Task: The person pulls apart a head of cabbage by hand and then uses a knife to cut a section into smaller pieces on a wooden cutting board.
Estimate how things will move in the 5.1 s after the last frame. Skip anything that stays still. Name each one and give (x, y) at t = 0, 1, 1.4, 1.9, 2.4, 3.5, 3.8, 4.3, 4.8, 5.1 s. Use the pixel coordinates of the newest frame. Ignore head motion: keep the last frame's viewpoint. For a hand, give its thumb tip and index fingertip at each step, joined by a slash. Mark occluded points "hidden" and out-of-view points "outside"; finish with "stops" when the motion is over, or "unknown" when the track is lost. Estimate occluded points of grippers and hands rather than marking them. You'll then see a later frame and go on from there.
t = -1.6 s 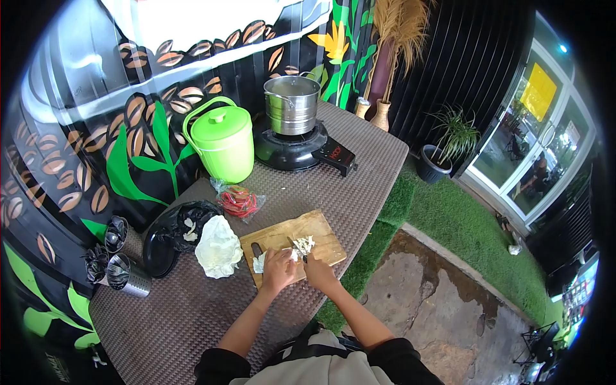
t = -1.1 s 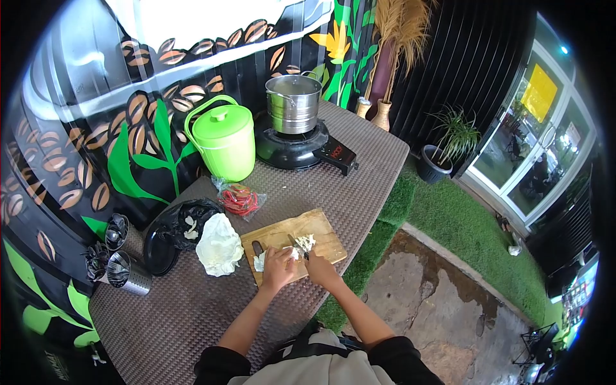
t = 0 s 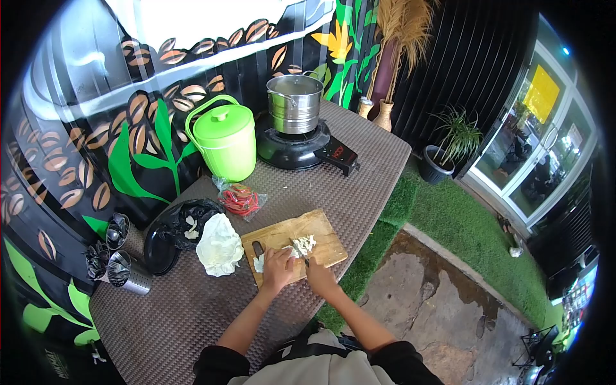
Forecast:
black-handled kitchen knife: (303, 257) (302, 258) (311, 269) (318, 263) (310, 271) (302, 263) (302, 262) (300, 260) stops
right hand: (305, 269)/(313, 263) (306, 272)/(312, 266) (317, 283)/(324, 279) (320, 274)/(325, 273) (311, 280)/(319, 279) (305, 276)/(311, 273) (303, 273)/(310, 271) (302, 271)/(309, 269) stops

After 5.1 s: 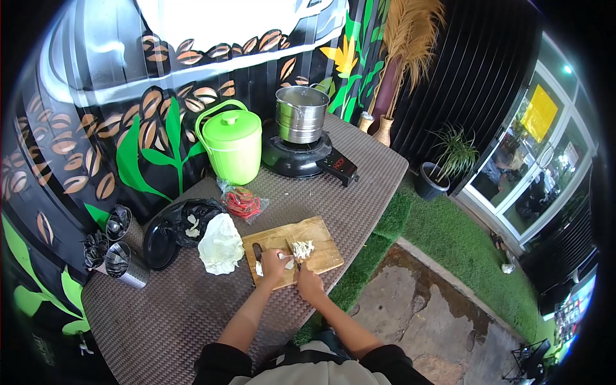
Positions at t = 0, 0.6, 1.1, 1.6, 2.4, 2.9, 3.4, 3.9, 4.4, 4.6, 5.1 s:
black-handled kitchen knife: (295, 260) (304, 263) (305, 264) (306, 269) (302, 262) (298, 261) stops
right hand: (297, 270)/(304, 269) (306, 273)/(311, 273) (307, 274)/(312, 274) (308, 279)/(315, 279) (305, 270)/(312, 268) (300, 271)/(307, 269) (301, 272)/(308, 272) (301, 277)/(309, 274) stops

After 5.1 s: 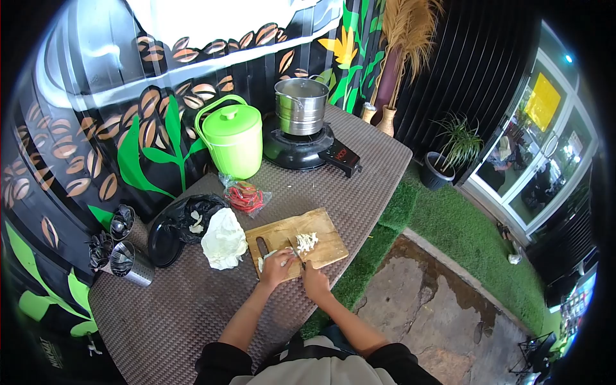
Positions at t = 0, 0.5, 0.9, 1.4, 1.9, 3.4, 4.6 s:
right hand: (301, 271)/(309, 269) (302, 268)/(310, 266) (303, 256)/(309, 254) (305, 267)/(312, 265) (304, 268)/(311, 266) (313, 276)/(322, 274) (308, 275)/(317, 276)

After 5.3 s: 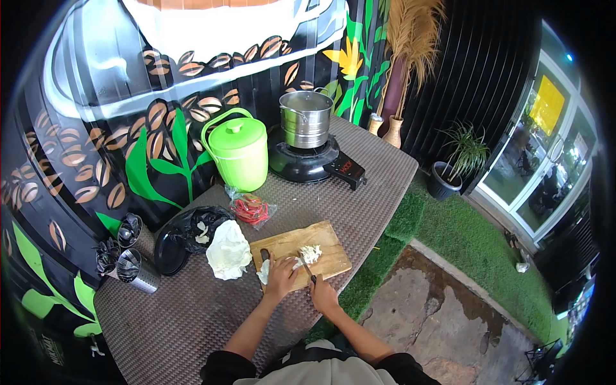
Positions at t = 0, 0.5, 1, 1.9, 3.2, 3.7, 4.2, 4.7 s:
right hand: (311, 283)/(319, 282) (307, 273)/(315, 270) (307, 278)/(312, 276) (305, 275)/(314, 273) (303, 274)/(310, 272) (305, 276)/(313, 274) stops

